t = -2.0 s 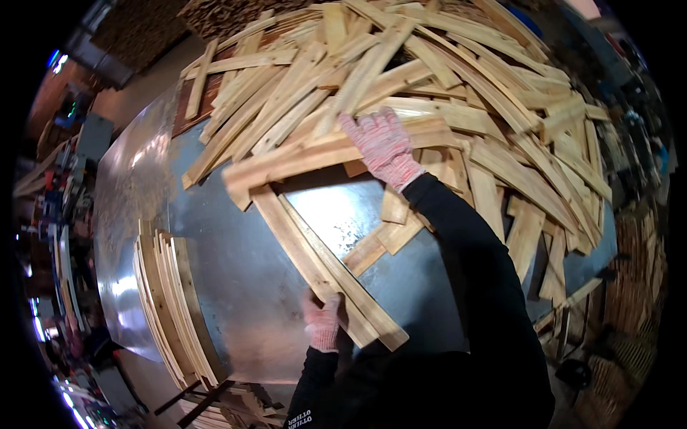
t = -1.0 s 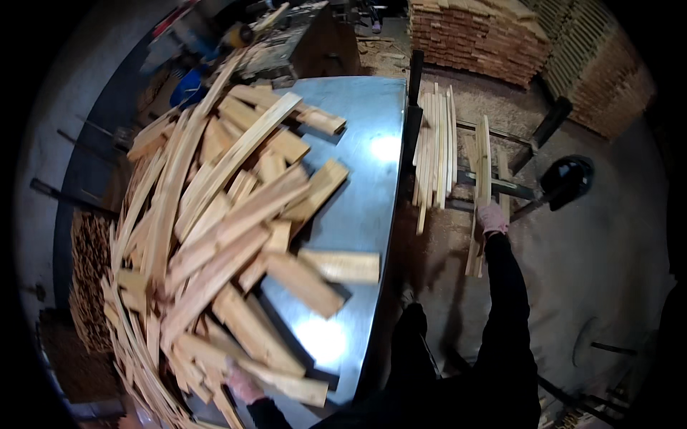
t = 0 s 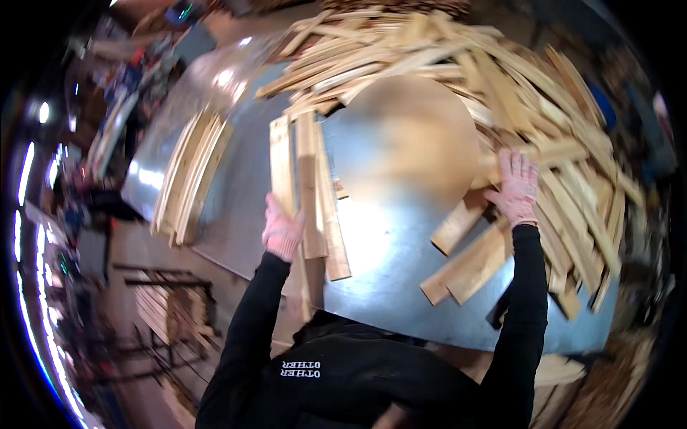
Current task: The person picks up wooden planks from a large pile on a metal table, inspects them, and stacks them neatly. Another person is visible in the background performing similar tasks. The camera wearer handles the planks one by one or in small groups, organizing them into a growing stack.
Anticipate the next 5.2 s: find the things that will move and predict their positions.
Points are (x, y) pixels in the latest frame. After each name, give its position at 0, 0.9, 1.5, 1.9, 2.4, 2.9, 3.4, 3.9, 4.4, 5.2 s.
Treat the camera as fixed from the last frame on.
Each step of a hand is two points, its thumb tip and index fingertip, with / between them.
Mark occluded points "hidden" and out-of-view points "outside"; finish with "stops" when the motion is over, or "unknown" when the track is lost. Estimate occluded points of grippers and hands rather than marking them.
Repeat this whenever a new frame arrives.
bundle of pale wooden planks: (295, 204) (287, 215) (276, 207) (286, 200) (255, 201) (254, 207) (254, 207) (254, 207) (261, 203) (247, 190)
curved wooden plank: (526, 161) (338, 193) (319, 205) (306, 201) (266, 206) (264, 210) (264, 210) (264, 210) hidden hidden
pale wooden plank: hidden hidden hidden hidden (390, 70) (354, 137) (302, 184) (305, 197) (265, 192) (248, 186)
curved wooden plank: hidden hidden hidden hidden hidden (361, 75) (379, 114) (325, 177) (283, 198) (254, 184)
left hand: (312, 211)/(280, 194) (276, 201)/(303, 197) (276, 194)/(282, 192) (286, 203)/(277, 203) (258, 229)/(234, 204) (342, 185)/(351, 186) (306, 228)/(308, 226) (316, 229)/(307, 216) (267, 245)/(234, 225) (222, 217)/(226, 217)
right hand: (495, 189)/(509, 149) (334, 216)/(353, 204) (292, 246)/(319, 229) (277, 243)/(290, 233) (403, 95)/(399, 68) (381, 91)/(386, 70) (406, 147)/(407, 130) (319, 240)/(330, 224) (275, 281)/(278, 277) (235, 212)/(261, 196)

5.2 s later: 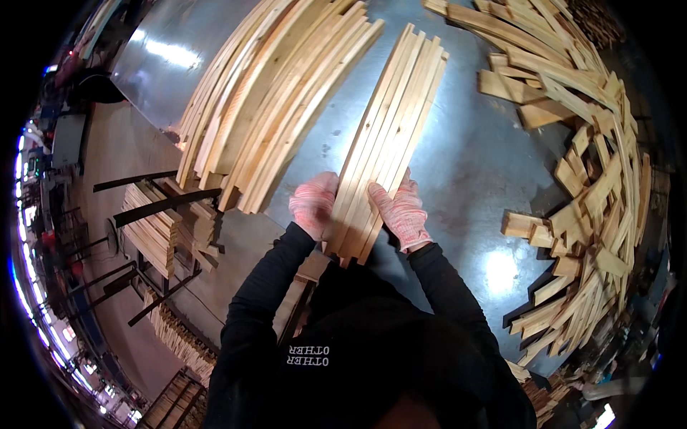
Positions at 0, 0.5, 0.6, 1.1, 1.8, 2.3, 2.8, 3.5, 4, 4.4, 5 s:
bundle of pale wooden planks: (378, 145) (336, 135) (334, 131) (266, 82) hidden hidden hidden hidden hidden hidden hidden
large stack of curved planks: (268, 97) (268, 96) (266, 91) (232, 67) (213, 54) stops
pale wooden plank: (394, 150) (357, 142) (351, 138) (272, 80) hidden hidden hidden hidden hidden hidden hidden
curved wooden plank: (405, 153) (361, 141) (358, 138) (284, 89) hidden hidden hidden hidden hidden hidden hidden
knotted wooden plank: hidden hidden hidden hidden (544, 102) (495, 160) (461, 155) (479, 179) (479, 178) (425, 190) (438, 205)
tan wooden plank: hidden hidden hidden hidden (618, 176) (618, 176) (584, 193) (528, 202) (518, 185) (473, 211) (473, 229)
curved reddish wooden plank: hidden hidden hidden hidden hidden hidden (547, 98) (547, 98) (539, 116) (517, 159) (514, 150)
left hand: (332, 180)/(334, 179) (246, 128)/(208, 88) (239, 127)/(206, 88) (182, 105)/(159, 76) (275, 79)/(267, 44) (500, 180)/(499, 182) (468, 171)/(461, 166) (457, 203)/(462, 202) (485, 197)/(481, 194) (435, 201)/(426, 195) (449, 223)/(439, 213)
right hand: (367, 188)/(402, 168) (327, 155)/(382, 134) (321, 155)/(377, 131) (249, 113)/(289, 93) (562, 90)/(584, 129) (516, 210)/(556, 206) (499, 200)/(530, 175) (474, 215)/(494, 188) (544, 138)/(550, 150) (516, 232)/(544, 216) (513, 219)/(525, 200)

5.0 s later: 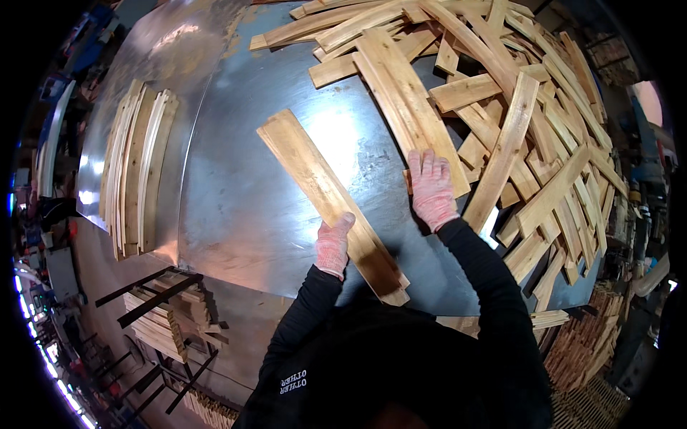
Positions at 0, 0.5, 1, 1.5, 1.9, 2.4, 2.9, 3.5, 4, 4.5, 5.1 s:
knotted wooden plank: (334, 204) (318, 205) (243, 206) (256, 201) (260, 190) (260, 200) hidden hidden hidden hidden hidden
tan wooden plank: (326, 209) (307, 206) (250, 199) (257, 200) (250, 196) (241, 209) hidden hidden hidden hidden hidden
curved reddish wooden plank: (408, 113) (343, 167) (343, 162) (395, 136) (332, 181) (334, 178) (373, 150) (337, 67) (287, 59) (252, 246) (224, 170)
wooden plank with dark knots: hidden (417, 109) (417, 109) (401, 133) (292, 185) (292, 185) (261, 175) (223, 185) (179, 193) stops
small bundle of curved planks: hidden hidden hidden hidden hidden hidden (242, 179) (211, 193) stops
left hand: (350, 214)/(343, 210) (333, 198)/(340, 199) (248, 205)/(253, 208) (284, 221)/(241, 202) (304, 231)/(251, 216) (288, 228)/(247, 219) (299, 237)/(256, 207) (264, 276)/(229, 258) (246, 288)/(236, 291) (171, 264)/(174, 253) (163, 163)/(183, 157)
right hand: (418, 175)/(419, 150) (359, 227)/(355, 191) (374, 188)/(386, 171) (398, 180)/(420, 144) (340, 226)/(333, 211) (319, 230)/(316, 222) (340, 205)/(352, 191) (292, 101)/(291, 77) (247, 80)/(243, 79) (288, 296)/(279, 276) (197, 247)/(212, 189)

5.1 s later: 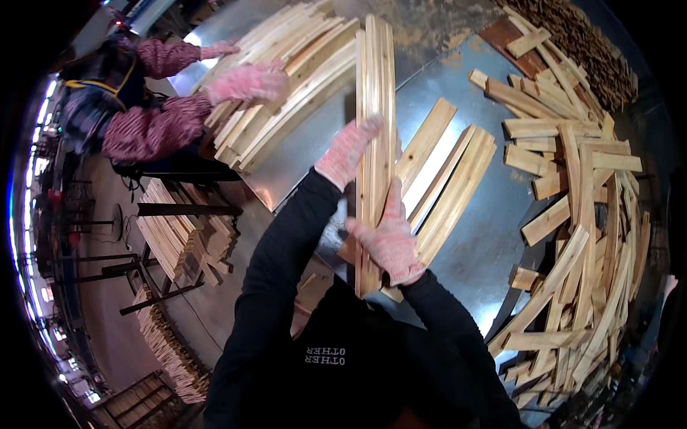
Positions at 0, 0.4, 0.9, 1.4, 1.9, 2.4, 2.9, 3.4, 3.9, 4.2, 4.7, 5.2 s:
curved reddish wooden plank: (378, 156) (420, 96) (381, 124) (319, 94) hidden hidden hidden hidden hidden hidden hidden hidden
wooden plank with dark knots: (410, 166) (410, 166) (410, 166) (410, 166) (410, 166) (441, 182) (407, 175) (383, 164) (297, 83) (210, 127) (238, 85) (252, 88)
small bundle of curved planks: (451, 198) (451, 198) (451, 198) (451, 198) (441, 193) (427, 179) (434, 183) (438, 201) (431, 199) (429, 200) (432, 200) (425, 146)
left hand: (378, 119)/(392, 130) (329, 89)/(351, 114) (375, 79)/(394, 96) (330, 84)/(314, 72) (383, 212)/(381, 179) (385, 230)/(377, 203) (367, 217)/(369, 207) (353, 211)/(363, 202) (287, 130)/(283, 123) (223, 157)/(218, 154) (241, 121)/(236, 121) (384, 218)/(383, 182)
right hand: (351, 225)/(399, 182) (500, 186)/(526, 142) (381, 184)/(397, 152) (386, 190)/(406, 169) (412, 229)/(445, 227) (397, 206)/(426, 201) (375, 203)/(427, 185) (421, 218)/(460, 207) (421, 216)/(460, 205) (422, 215)/(462, 203) (424, 218)/(464, 204) (404, 172)/(437, 180)

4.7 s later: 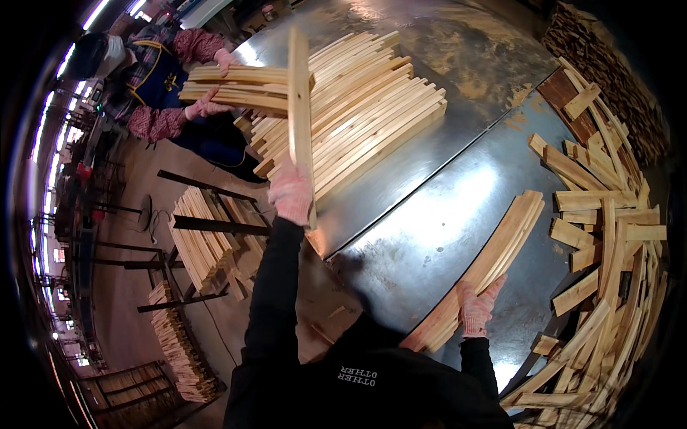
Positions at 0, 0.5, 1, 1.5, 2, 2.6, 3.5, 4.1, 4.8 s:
wooden plank with dark knots: (299, 123) (313, 129) stops
small bundle of curved planks: (481, 273) (486, 226) (429, 187) (400, 159) hidden hidden hidden hidden hidden
brown wooden plank: hidden hidden hidden hidden (528, 291) (519, 308) (503, 298) (494, 313) (492, 271)
curved wooden plank: hidden hidden hidden hidden hidden (574, 343) (510, 296) (502, 310) (488, 208)
tan wooden plank: hidden hidden hidden hidden hidden hidden (600, 314) (537, 323) (537, 323)
left hand: (300, 163)/(294, 161) (432, 282)/(437, 249) (346, 194)/(319, 171) (286, 160)/(273, 143) (503, 337)/(506, 328) (520, 334)/(521, 328) (490, 305)/(495, 314) (473, 322)/(488, 330) (316, 156)/(277, 128)
right hand: (467, 283)/(506, 273) (458, 241)/(485, 247) (402, 201)/(435, 200) (485, 232)/(507, 224) (565, 318)/(572, 310) (558, 332)/(570, 323) (586, 327)/(609, 316) (489, 329)/(507, 307) (559, 237)/(555, 220)

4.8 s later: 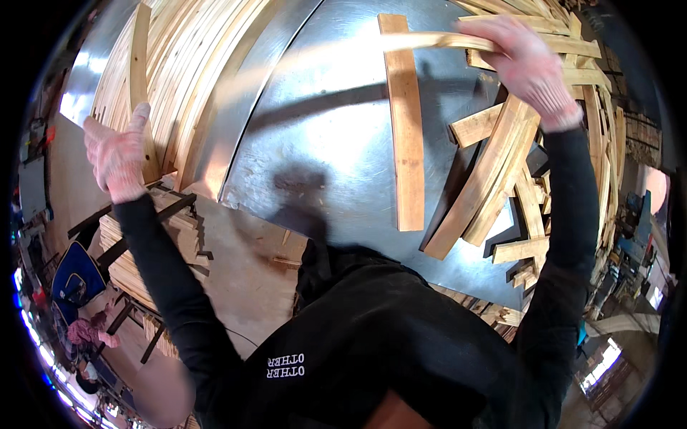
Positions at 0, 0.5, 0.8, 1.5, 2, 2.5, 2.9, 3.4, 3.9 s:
wooden plank with dark knots: (138, 91) (159, 88) (167, 52) (231, 56) (231, 56) (231, 56) (231, 56) (231, 56) hidden
brown wooden plank: (405, 120) (405, 120) (405, 120) (420, 156) (401, 159) (376, 141) (386, 127) (388, 86) outside
curved wooden plank: (365, 48) (205, 48) hidden hidden hidden hidden hidden hidden hidden
tan wooden plank: (481, 177) (481, 177) (481, 177) (460, 136) (408, 149) (388, 131) (403, 115) (396, 85) outside
long curved wooden plank: (505, 177) (505, 177) (505, 177) (505, 177) (505, 177) (508, 155) (476, 159) (483, 153) (473, 138)
left hand: (149, 106)/(103, 112) (140, 130)/(133, 121) (149, 143)/(128, 131) (407, 202)/(401, 189) (378, 169)/(412, 171) (341, 141)/(403, 156) (374, 178)/(393, 178) (361, 174)/(361, 164) outside
right hand: (482, 56)/(467, 36) (199, 29)/(194, 26) (330, 101)/(364, 66) (427, 165)/(452, 148) (496, 133)/(490, 130) (471, 198)/(509, 185) (433, 221)/(474, 196) (380, 200)/(401, 158) (435, 217)/(472, 198)

